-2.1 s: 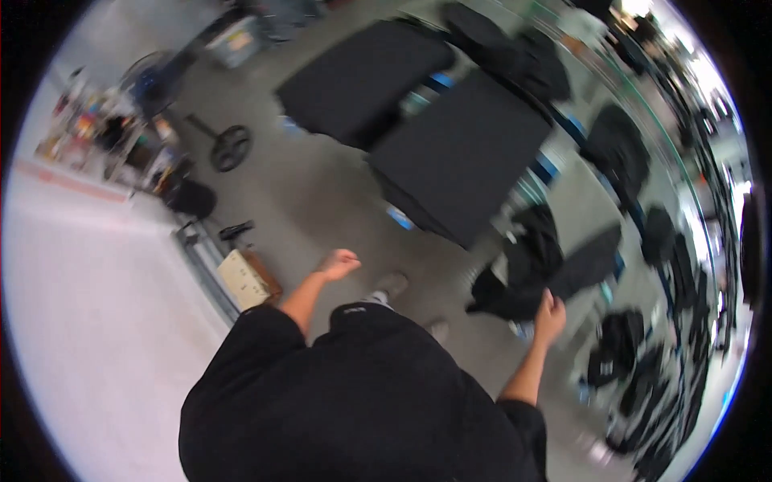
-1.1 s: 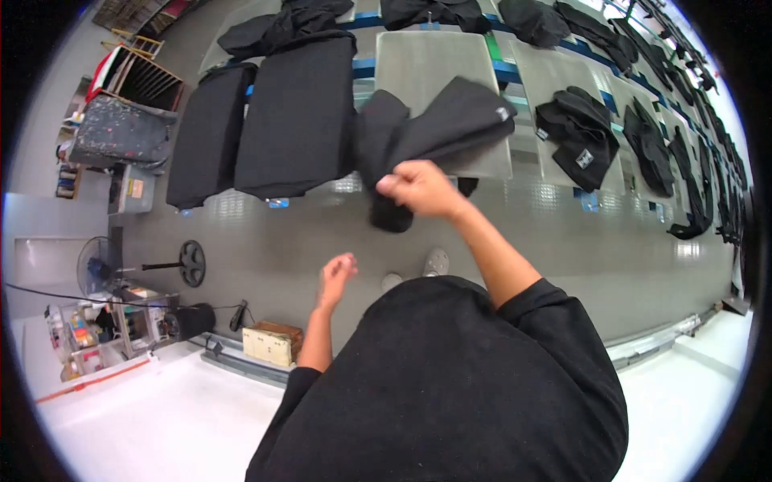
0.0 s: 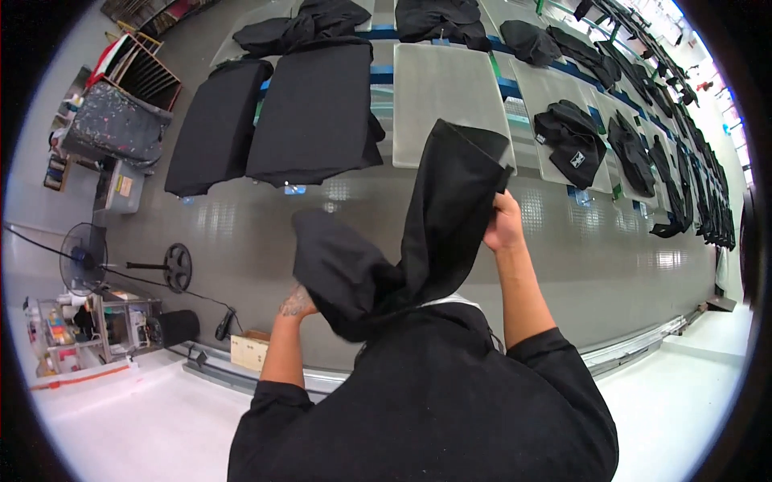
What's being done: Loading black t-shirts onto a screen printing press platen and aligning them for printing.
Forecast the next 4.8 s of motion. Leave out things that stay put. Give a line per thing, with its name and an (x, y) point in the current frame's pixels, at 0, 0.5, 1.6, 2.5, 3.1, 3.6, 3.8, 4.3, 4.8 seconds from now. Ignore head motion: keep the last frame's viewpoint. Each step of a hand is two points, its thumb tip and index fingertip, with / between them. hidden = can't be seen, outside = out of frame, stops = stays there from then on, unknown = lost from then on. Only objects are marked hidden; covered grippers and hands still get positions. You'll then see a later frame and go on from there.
black t-shirt: (410, 259) (403, 264) (596, 235) (629, 237) (599, 237) (560, 248) (533, 239) (511, 210) (418, 184)
left hand: (330, 299)/(329, 270) (409, 285)/(387, 234) (528, 247)/(515, 236) (499, 184)/(516, 177) (584, 234)/(597, 239) (562, 241)/(582, 236) (553, 234)/(557, 221) (514, 251)/(507, 242) (405, 128)/(355, 128)
right hand: (487, 198)/(474, 184) (432, 267)/(432, 262) (651, 226)/(650, 222) (694, 243)/(703, 238) (588, 265)/(587, 242) (550, 279)/(546, 260) (541, 277)/(534, 259) (519, 271)/(512, 245) (471, 230)/(474, 216)

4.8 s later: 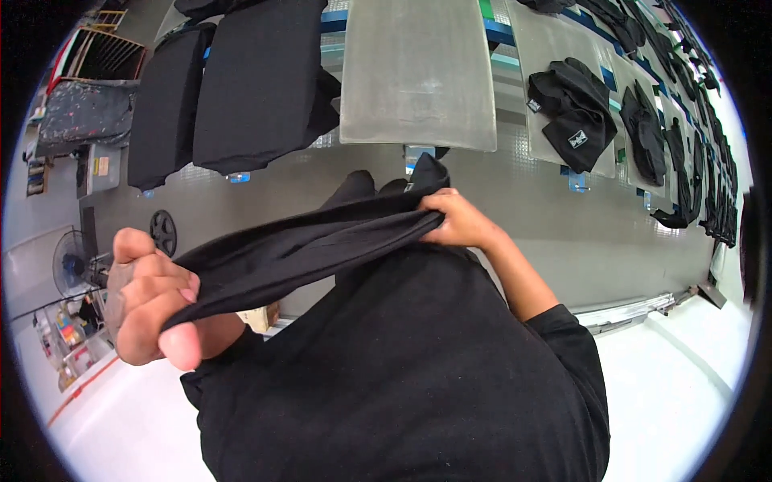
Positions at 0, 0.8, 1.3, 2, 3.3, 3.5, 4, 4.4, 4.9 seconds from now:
black t-shirt: (320, 241) (339, 160) (393, 145) (414, 7) (410, 61) (412, 73) (409, 83) (410, 64) (415, 13)
left hand: (197, 361)/(182, 290) (282, 207)/(273, 200) (307, 190)/(315, 188) (290, 98)/(296, 98) outside outside outside outside (328, 103)/(319, 101)
right hand: (419, 240)/(425, 220) (523, 216)/(523, 211) (501, 218)/(497, 214) (526, 133)/(520, 128) (495, 0)/(500, 2) outside outside outside (495, 112)/(492, 119)

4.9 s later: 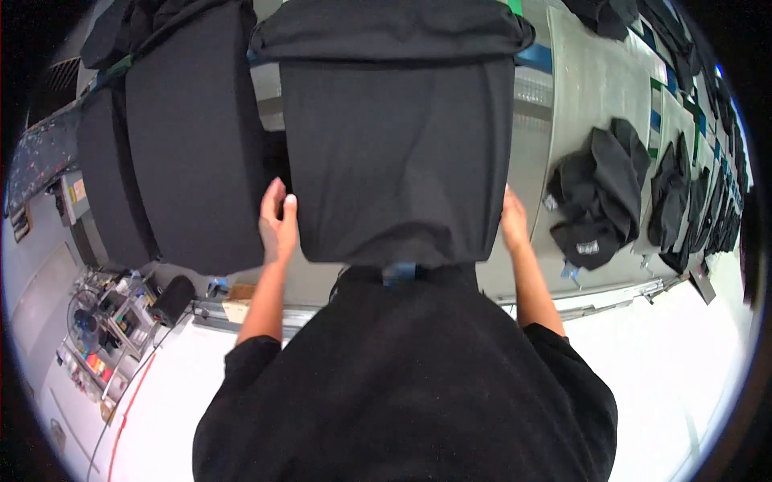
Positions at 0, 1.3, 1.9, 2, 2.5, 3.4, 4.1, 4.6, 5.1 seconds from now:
black t-shirt: (396, 139) (380, 268) (387, 272) (388, 271) (375, 328) outside (393, 208) (387, 173) (368, 162)
left hand: (288, 194)/(278, 180) (297, 228)/(298, 223) (300, 227)/(303, 221) (301, 227)/(309, 222) (309, 254)/(317, 259) outside (307, 200)/(295, 195) (312, 185)/(315, 173) (291, 140)/(323, 144)
right hand: (504, 185)/(498, 180) (499, 226)/(488, 228) (494, 224)/(483, 220) (493, 225)/(482, 221) (443, 251)/(449, 246) (462, 271)/(462, 272) (499, 186)/(499, 190) (491, 165)/(476, 160) (504, 159)/(481, 155)

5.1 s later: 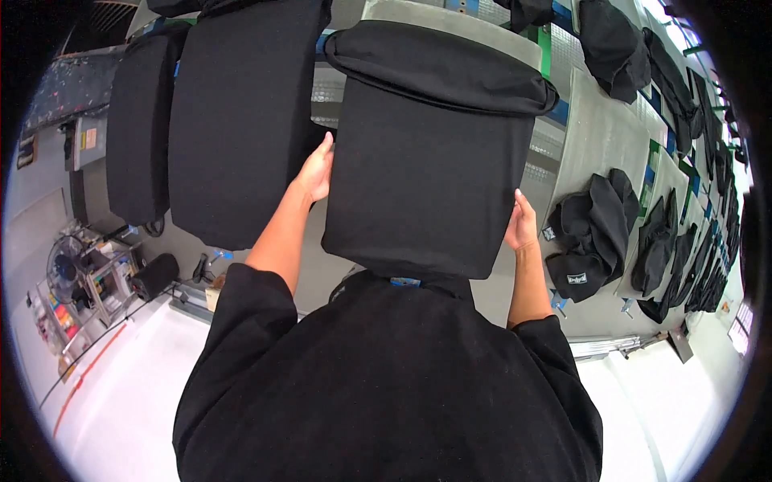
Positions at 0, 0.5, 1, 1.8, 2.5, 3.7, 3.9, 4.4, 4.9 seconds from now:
black t-shirt: (428, 154) (417, 141) (442, 135) (434, 136) (432, 135) (423, 224) (420, 225) (417, 248) (413, 237)
left hand: (336, 134)/(361, 146) (325, 135)/(329, 139) (335, 144)/(350, 152) (355, 35)/(349, 27) (357, 9)/(348, 7) (314, 217)/(319, 221) (327, 217)/(327, 216) (317, 226)/(317, 224) (318, 223)/(320, 221)
right hand: (517, 190)/(497, 184) (515, 199)/(490, 197) (514, 190)/(490, 190) (541, 78)/(543, 78) (539, 61)/(548, 62) (504, 250)/(487, 252) (495, 247)/(480, 252) (499, 260)/(489, 256) (494, 257)/(485, 251)

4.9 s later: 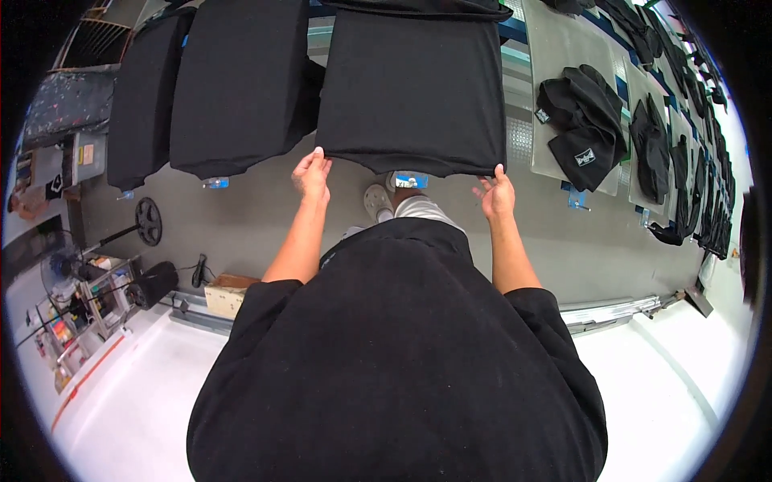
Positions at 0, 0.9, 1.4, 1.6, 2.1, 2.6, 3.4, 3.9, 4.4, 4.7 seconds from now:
black t-shirt: (413, 84) (415, 72) (416, 68) (413, 68) (414, 74) (414, 78) (415, 67) (414, 67) (416, 57) (415, 45)
left hand: (318, 148)/(321, 149) (323, 118)/(319, 117) (345, 95)/(345, 92) (343, 96)/(345, 95) (342, 96)/(346, 96) (341, 96)/(345, 95) (340, 60)/(344, 63) (330, 11)/(324, 19) (330, 9)/(325, 16) (328, 2)/outside
right hand: (500, 164)/(490, 165) (498, 116)/(499, 120) (493, 94)/(481, 102) (498, 95)/(481, 103) (498, 99)/(475, 104) (495, 110)/(488, 113) (501, 67)/(490, 71) (511, 27)/(513, 36) (504, 25)/(510, 34) (508, 18)/(510, 8)

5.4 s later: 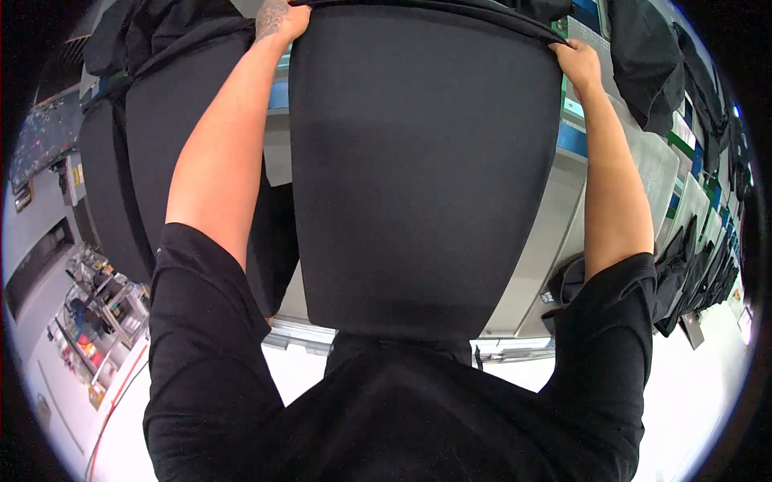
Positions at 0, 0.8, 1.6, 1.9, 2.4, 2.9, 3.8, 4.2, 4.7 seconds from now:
black t-shirt: (416, 163) (419, 163) (405, 227) (404, 243) (410, 215) (417, 240) (432, 249) stops
black t-shirt with white label: (567, 287) (567, 287) (567, 287) (567, 287) (567, 287) (567, 287) (604, 324) (517, 399) (462, 481)
left hand: (299, 6)/(301, 3) (378, 43)/(344, 2) (369, 320)/(381, 312) (378, 328)/(384, 319) (392, 300)/(395, 291) (375, 326)/(393, 319) (464, 394)/(469, 390) (462, 420)/(471, 422) outside
right hand: (551, 43)/(557, 42) (492, 59)/(529, 33) (419, 332)/(410, 317) (422, 326)/(419, 322) (423, 305)/(423, 293) (475, 345)/(482, 332) (571, 369)/(579, 359) (473, 465)/(484, 464) outside

